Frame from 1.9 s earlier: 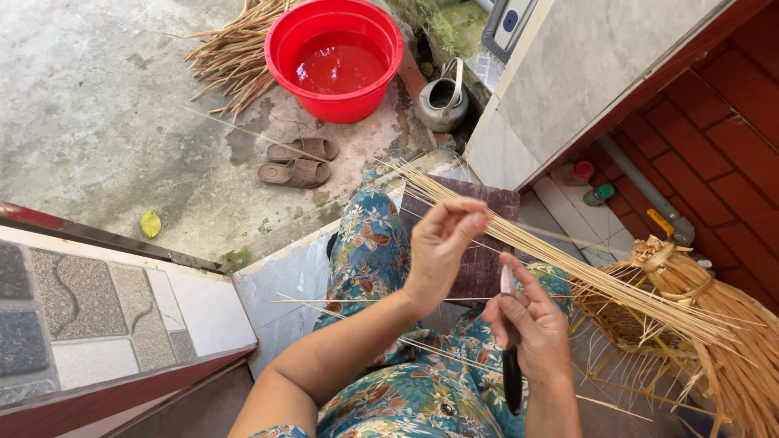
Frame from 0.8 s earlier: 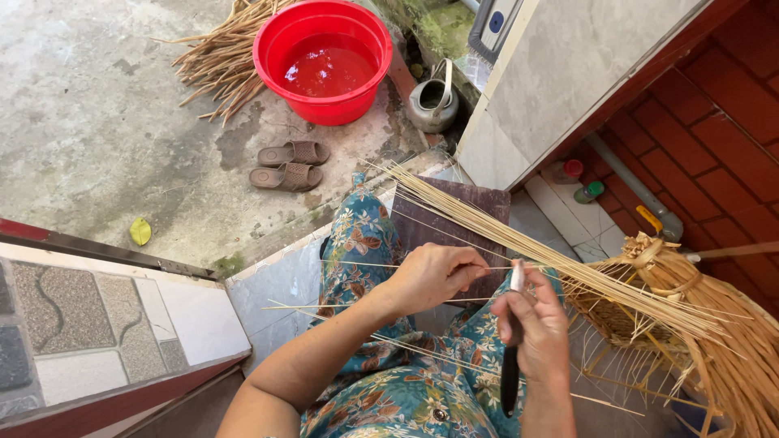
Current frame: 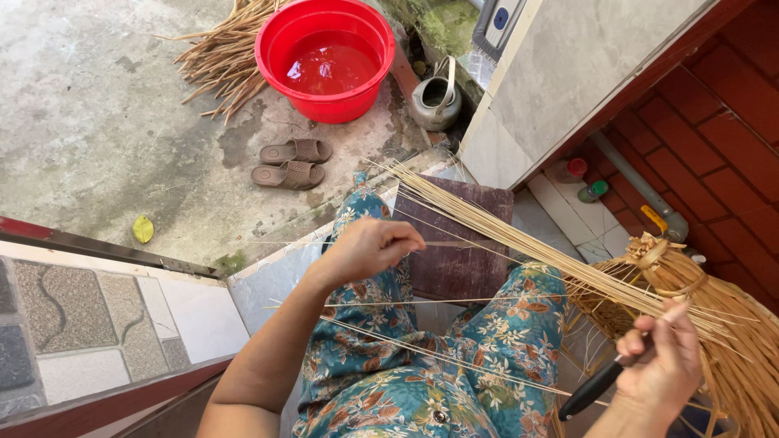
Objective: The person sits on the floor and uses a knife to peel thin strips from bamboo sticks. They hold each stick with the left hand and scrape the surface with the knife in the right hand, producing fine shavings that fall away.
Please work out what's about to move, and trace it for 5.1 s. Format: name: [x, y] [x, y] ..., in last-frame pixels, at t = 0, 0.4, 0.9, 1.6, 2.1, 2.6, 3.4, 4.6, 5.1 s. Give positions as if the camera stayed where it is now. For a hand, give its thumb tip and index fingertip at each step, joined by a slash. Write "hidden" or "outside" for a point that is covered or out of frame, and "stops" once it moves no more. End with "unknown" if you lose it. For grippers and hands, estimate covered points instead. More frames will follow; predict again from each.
black-handled knife: [626, 359] [520, 351] [559, 345] [526, 356] [556, 349] [591, 362] [571, 352] [551, 348] [577, 350]
thin bamboo strip: [469, 245] [525, 269] [526, 275] [527, 275] [522, 281] [490, 243] [511, 279] [500, 279] [499, 235]
left hand: [417, 246]/[421, 243] [474, 274]/[475, 271] [456, 271]/[459, 269] [476, 280]/[479, 279] [460, 280]/[464, 278] [441, 253]/[446, 253] [457, 276]/[458, 276] [466, 277]/[468, 277] [447, 249]/[451, 248]
right hand: [672, 318]/[668, 308] [512, 306]/[516, 273] [573, 301]/[575, 276] [524, 309]/[526, 278] [570, 303]/[569, 282] [618, 314]/[624, 289] [585, 307]/[587, 284] [561, 302]/[560, 280] [599, 307]/[604, 279]

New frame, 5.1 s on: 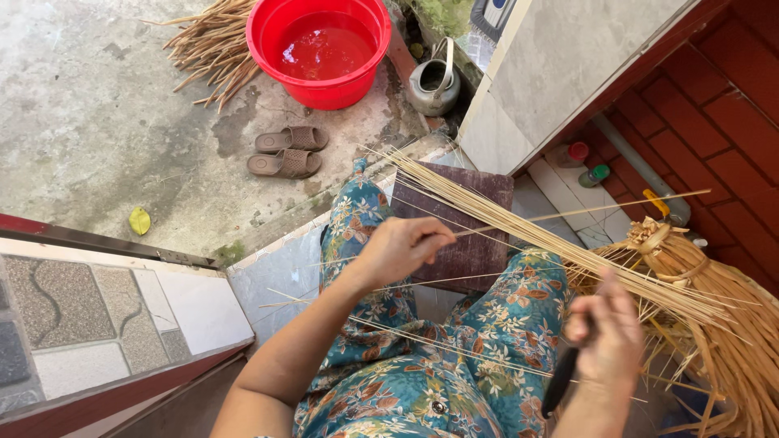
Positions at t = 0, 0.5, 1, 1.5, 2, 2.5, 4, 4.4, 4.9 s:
black-handled knife: [577, 341] [516, 337] [601, 348] [504, 336] [554, 336] [574, 344] [512, 335] [525, 332] [599, 350]
thin bamboo strip: [499, 226] [512, 270] [484, 252] [535, 268] [516, 269] [496, 236] [534, 265] [526, 266] [474, 241]
left hand: [446, 240]/[451, 239] [477, 273]/[480, 271] [426, 248]/[428, 248] [477, 271]/[480, 267] [454, 266]/[457, 267] [442, 245]/[444, 246] [479, 269]/[480, 267] [465, 266]/[470, 265] [423, 246]/[427, 245]
right hand: [600, 298]/[605, 270] [516, 289]/[513, 266] [630, 305]/[637, 286] [497, 293]/[498, 264] [564, 291]/[564, 268] [596, 299]/[604, 270] [507, 291]/[513, 259] [526, 287]/[525, 265] [630, 322]/[642, 302]

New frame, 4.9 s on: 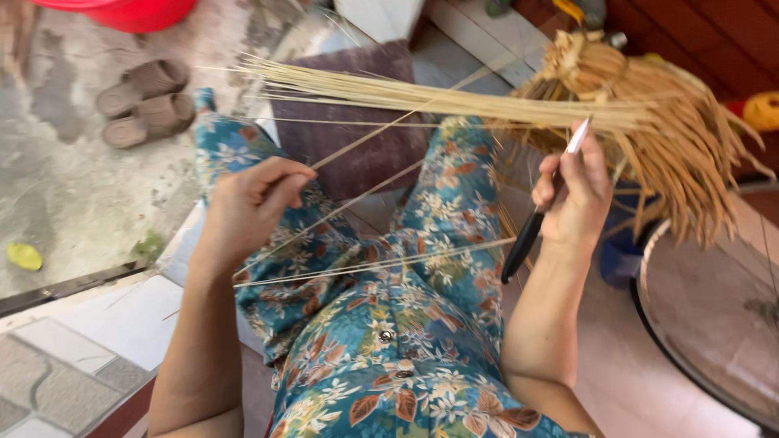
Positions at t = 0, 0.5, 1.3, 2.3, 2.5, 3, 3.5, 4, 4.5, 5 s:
black-handled knife: [547, 201] [605, 194] [557, 192] [463, 200] [490, 187] [521, 188] [440, 205] [513, 184] [428, 209] [500, 182]
thin bamboo strip: [335, 155] [410, 227] [411, 238] stops
thin bamboo strip: [329, 217] [329, 217] [342, 155] [408, 159] [399, 163] [359, 136] [407, 149] [383, 155] [410, 158] [383, 165]
left hand: [301, 177]/[308, 172] [400, 226]/[400, 222] [345, 164]/[350, 155] [344, 200]/[353, 192] [331, 204]/[340, 195] [312, 185]/[324, 175] [364, 181]/[375, 176] [320, 187]/[331, 184] [373, 183]/[382, 179] [334, 192]/[346, 190]
right hand: [572, 158]/[581, 129] [645, 155]/[648, 139] [576, 152]/[609, 122] [450, 160]/[444, 139] [485, 143]/[481, 126] [525, 140]/[532, 107] [420, 173]/[412, 142] [517, 133]/[514, 111] [406, 183]/[400, 154] [504, 137]/[499, 121]

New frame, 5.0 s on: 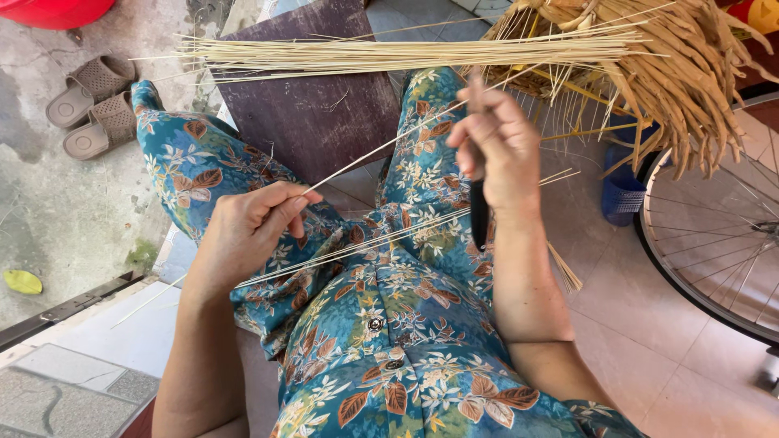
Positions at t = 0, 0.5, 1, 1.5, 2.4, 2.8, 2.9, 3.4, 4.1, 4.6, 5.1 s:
black-handled knife: [477, 162] [417, 200] [465, 169] [439, 195] [423, 188] [425, 179] [440, 176] [497, 154] [570, 152] [445, 172] [453, 168]
thin bamboo strip: [353, 163] [360, 161] [347, 156] [350, 153] [357, 146] [373, 149] [368, 151] [337, 169] [347, 197] [361, 208] [361, 208]
left hand: [300, 200]/[313, 196] [329, 188]/[340, 183] [296, 190]/[310, 182] [11, 107]/outside [320, 163]/[324, 143] [322, 187]/[330, 182] [308, 194]/[317, 189] [259, 209]/[271, 202] [301, 221]/[305, 215] unknown
right hand: [473, 113]/[466, 97] [400, 173]/[391, 137] [457, 120]/[449, 100] [418, 150]/[405, 124] [400, 154]/[392, 120] [402, 143]/[395, 123] [421, 131]/[414, 112] [497, 103]/[493, 86] [594, 101]/[602, 73] [428, 126]/[423, 97] [439, 121]/[427, 100]

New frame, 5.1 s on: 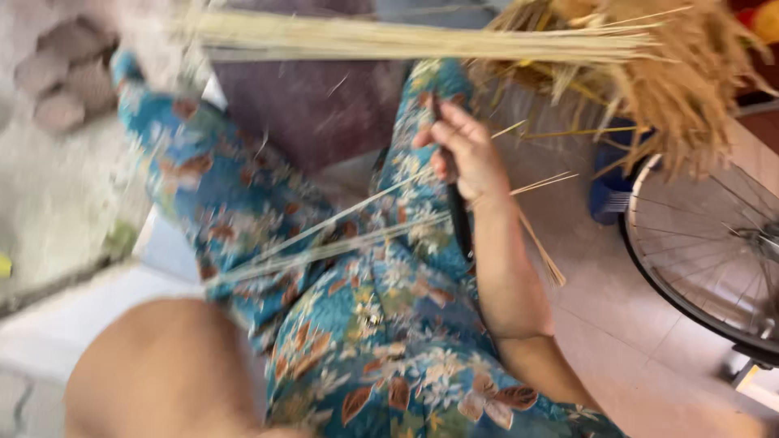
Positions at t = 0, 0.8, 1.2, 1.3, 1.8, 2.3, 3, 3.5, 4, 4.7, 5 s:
black-handled knife: [450, 178] [446, 182] [443, 186] [442, 188] [447, 205] [454, 219] [404, 195] [420, 186] [492, 158] [386, 203] [435, 179]
thin bamboo strip: [347, 214] [347, 214] [347, 214] [347, 214] [373, 223] [366, 236] stops
thin bamboo strip: [352, 37] [352, 37] [352, 37] [352, 37] [327, 39] [334, 13] [360, 124] [363, 152] [330, 176] [371, 143] [372, 150]
left hand: [425, 394]/[468, 385] [363, 27]/[365, 26] [366, 32]/[367, 29] [364, 30]/[367, 31] [345, 31]/[340, 22] [341, 2]/[337, 2] [313, 161]/[317, 155] [296, 201]/[306, 196] [259, 218]/[267, 214] [316, 184]/[321, 180] [308, 196]/[314, 191]
right hand: [436, 131]/[425, 110] [431, 135]/[415, 129] [424, 140]/[408, 135] [423, 144]/[408, 138] [426, 165]/[415, 157] [435, 179]/[422, 168] [383, 168]/[374, 122] [399, 148]/[390, 124] [494, 110]/[486, 87] [363, 174]/[351, 143] [418, 137]/[409, 118]

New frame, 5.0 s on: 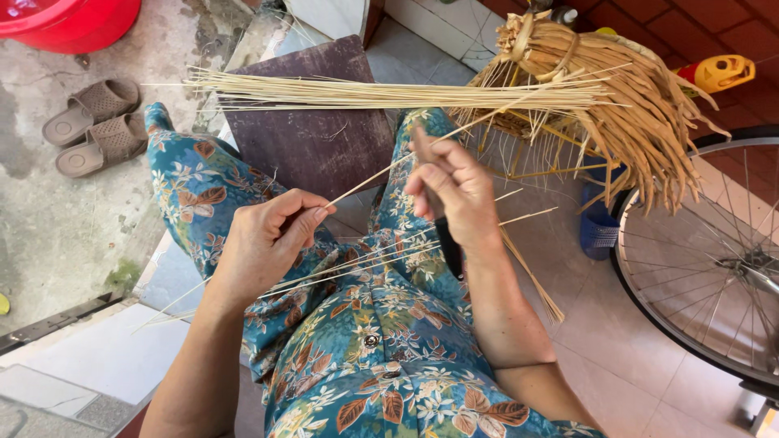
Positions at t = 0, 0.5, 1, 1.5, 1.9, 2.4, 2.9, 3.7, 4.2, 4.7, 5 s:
black-handled knife: [437, 203] [528, 179] [393, 230] [508, 188] [448, 215] [490, 186] [403, 239] [460, 212] [420, 224] [492, 182] [411, 226]
thin bamboo strip: [377, 175] [297, 194] [385, 169] [316, 192] [326, 177] [374, 172] [402, 162] [379, 148] [429, 146] [439, 147] [439, 128]
left hand: [323, 211]/[328, 208] [280, 210]/[286, 210] [338, 204]/[343, 195] [283, 211]/[287, 206] [309, 196]/[312, 192] [286, 219]/[292, 215] [338, 202]/[340, 193] [309, 212]/[315, 211] [348, 199]/[349, 192] [321, 215]/[326, 214] [343, 205]/[351, 195]
right hand: [424, 165]/[416, 149] [538, 123]/[538, 104] [373, 200]/[364, 170] [517, 138]/[518, 117] [438, 175]/[435, 137] [492, 138]/[491, 119] [387, 208]/[380, 176] [451, 172]/[446, 135] [404, 189]/[399, 161] [482, 137]/[479, 117] [396, 194]/[388, 166]

